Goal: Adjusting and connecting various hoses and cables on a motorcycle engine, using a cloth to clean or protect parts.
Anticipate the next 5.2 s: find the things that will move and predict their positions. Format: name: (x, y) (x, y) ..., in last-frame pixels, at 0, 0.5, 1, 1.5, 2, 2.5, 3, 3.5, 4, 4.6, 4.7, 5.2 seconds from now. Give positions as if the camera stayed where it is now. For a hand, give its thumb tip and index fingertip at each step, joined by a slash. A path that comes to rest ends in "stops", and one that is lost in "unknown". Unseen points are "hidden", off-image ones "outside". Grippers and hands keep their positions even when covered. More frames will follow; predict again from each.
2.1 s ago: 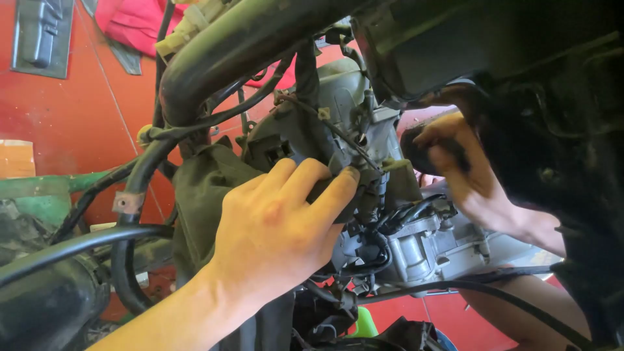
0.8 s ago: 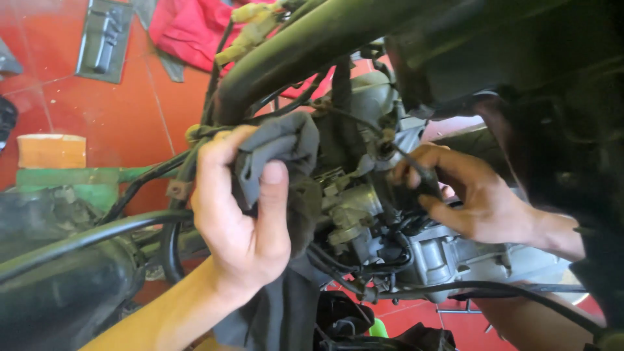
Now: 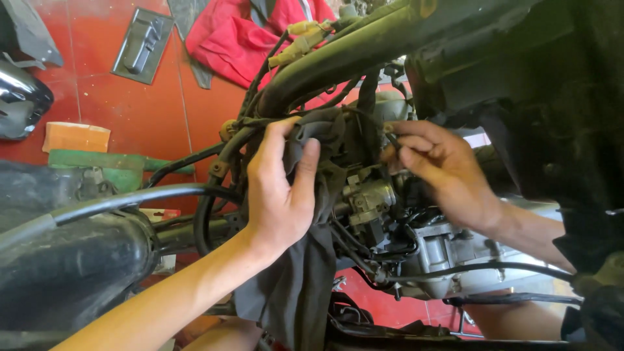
dark grey cloth: (297, 244) (300, 243) (328, 267) (313, 180) (324, 168) (321, 227) (314, 238) (331, 237) (303, 170) (302, 241) stops
thin black cable with clips: (385, 130) (387, 196) (391, 214) (337, 190) (387, 203) (400, 173) (412, 168) (408, 193) (405, 192) (402, 190) (401, 189) (404, 148)
left hand: (315, 145)/(311, 126) (303, 144)/(299, 120) (355, 205)/(369, 173) (369, 222)/(389, 203) (343, 213)/(366, 190) (330, 146)/(341, 141) (355, 165)/(363, 118) (379, 155)/(376, 125) (391, 191)/(399, 183) (340, 163)/(346, 120) (337, 151)/(347, 127) (343, 162)/(345, 134)
right hand: (403, 158)/(388, 126) (413, 210)/(410, 175) (401, 231)/(413, 193) (399, 233)/(417, 186) (402, 225)/(426, 175) (431, 196)/(448, 152) (449, 186)/(439, 146) (445, 205)/(444, 177) (427, 209)/(414, 189) (447, 203)/(461, 186) (447, 211)/(458, 188) (425, 185)/(451, 129)

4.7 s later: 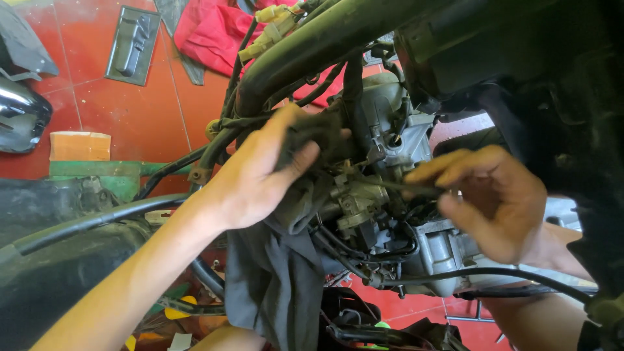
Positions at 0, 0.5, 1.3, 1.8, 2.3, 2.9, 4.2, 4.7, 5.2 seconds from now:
dark grey cloth: (281, 244) (283, 246) (315, 263) (307, 270) (291, 287) (258, 176) (254, 180) (250, 181) (255, 177)
thin black cable with clips: (390, 185) (391, 141) (389, 193) (401, 179) (410, 175) (400, 169) (387, 167) stops
left hand: (316, 151)/(326, 124) (324, 162)/(324, 132) (329, 197)/(345, 149) (336, 204)/(347, 163) (333, 209)/(351, 168) (350, 200)/(348, 175) (326, 202)/(335, 173) (330, 204)/(339, 172) (339, 194)/(335, 167)
right hand: (440, 207)/(450, 182) (416, 180)/(440, 119) (406, 211)/(409, 194) (415, 198)/(414, 174) (406, 185)/(413, 160) (401, 183)/(403, 155) (393, 180)/(395, 159) stops

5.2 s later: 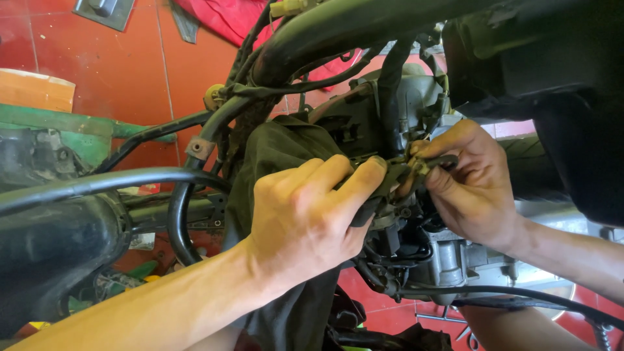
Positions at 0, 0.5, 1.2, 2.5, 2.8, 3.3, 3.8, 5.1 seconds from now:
dark grey cloth: (278, 158) (278, 156) (284, 163) (291, 282) (283, 276) (284, 289) (289, 154) (289, 165)
thin black cable with clips: (424, 165) (423, 167) (424, 179) (426, 178) (420, 183) (414, 187) stops
left hand: (370, 189)/(377, 159) (365, 196)/(382, 165) (354, 204)/(378, 167) (378, 185)/(379, 155) (339, 183)/(352, 170) (351, 184)/(359, 175) (357, 179)/(362, 178) (351, 190)/(365, 177)
right hand: (427, 180)/(430, 156) (422, 181)/(426, 157) (410, 193)/(408, 170) (413, 191)/(417, 169) (413, 196)/(403, 181) (409, 200)/(398, 189) (407, 197)/(397, 187) (408, 193)/(401, 185)

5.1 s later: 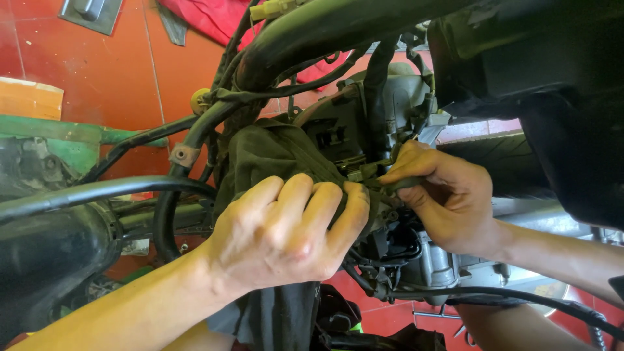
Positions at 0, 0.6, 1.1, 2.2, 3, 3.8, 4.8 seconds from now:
dark grey cloth: (273, 166) (270, 162) (269, 160) (261, 156) (263, 151) (272, 167) (272, 152)
thin black cable with clips: (400, 185) (397, 184) (405, 188) (411, 189) (408, 230) (411, 211) (479, 181)
left hand: (337, 190)/(350, 177) (339, 190)/(352, 177) (332, 189)/(350, 177) (331, 190)/(346, 180) (330, 187)/(347, 175) (351, 201)/(361, 191) (336, 182)/(330, 165)
right hand: (396, 191)/(388, 184) (394, 189)/(388, 184) (394, 193)/(389, 186) (396, 198)/(410, 177) (411, 239)/(420, 239) (410, 228)/(421, 184) (459, 187)/(500, 172)

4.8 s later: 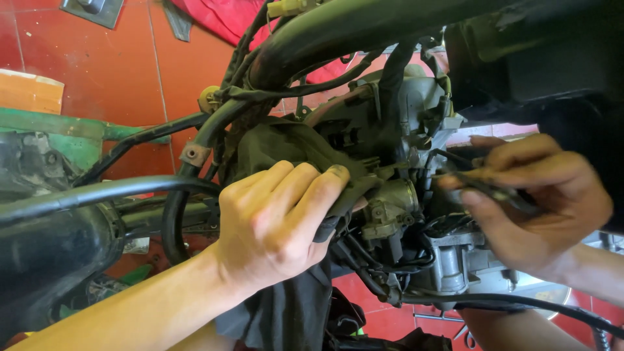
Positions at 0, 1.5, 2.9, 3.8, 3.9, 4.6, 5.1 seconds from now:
dark grey cloth: (283, 156) (286, 167) (279, 167) (218, 216) (219, 229) (275, 317) outside
thin black cable with clips: (487, 188) (392, 169) (379, 171) (408, 158) (407, 156) (417, 198) (429, 243)
left hand: (346, 187)/(340, 170) (360, 215)/(350, 235) (375, 207)/(377, 203) (348, 195)/(346, 190) (353, 199)/(349, 193) (380, 197)/(380, 178) (360, 214)/(321, 200)
right hand: (467, 194)/(509, 179) (401, 234)/(391, 214) (402, 198)/(392, 181) (410, 162)/(416, 139) (406, 159)/(404, 141) (425, 211)/(413, 196) (429, 245)/(427, 237)

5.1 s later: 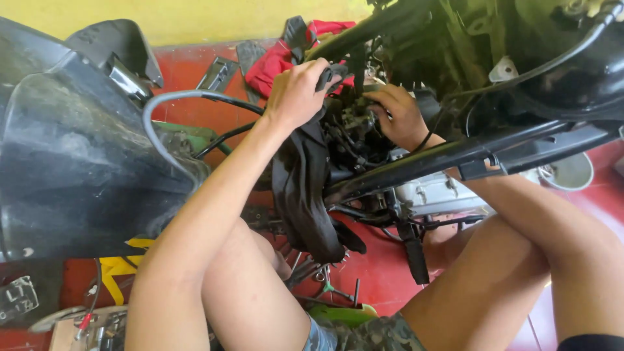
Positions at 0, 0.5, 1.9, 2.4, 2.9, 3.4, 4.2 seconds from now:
dark grey cloth: (302, 180) (299, 187) (299, 175) (301, 178) (303, 178) (307, 126) (288, 157)
thin black cable with clips: (371, 103) hidden (369, 94) (375, 88) (374, 86) hidden hidden
left hand: (336, 76)/(324, 75) (350, 99)/(344, 91) (352, 101)/(351, 88) (365, 96)/(359, 89) (355, 90)/(351, 83) (417, 114)/(418, 98) (384, 94)/(367, 78)
right hand: (373, 109)/(366, 95) (367, 112)/(362, 99) (375, 103)/(381, 100) (376, 97)/(376, 84) (372, 95)/(377, 75) (379, 107)/(382, 90) (389, 113)/(384, 114)

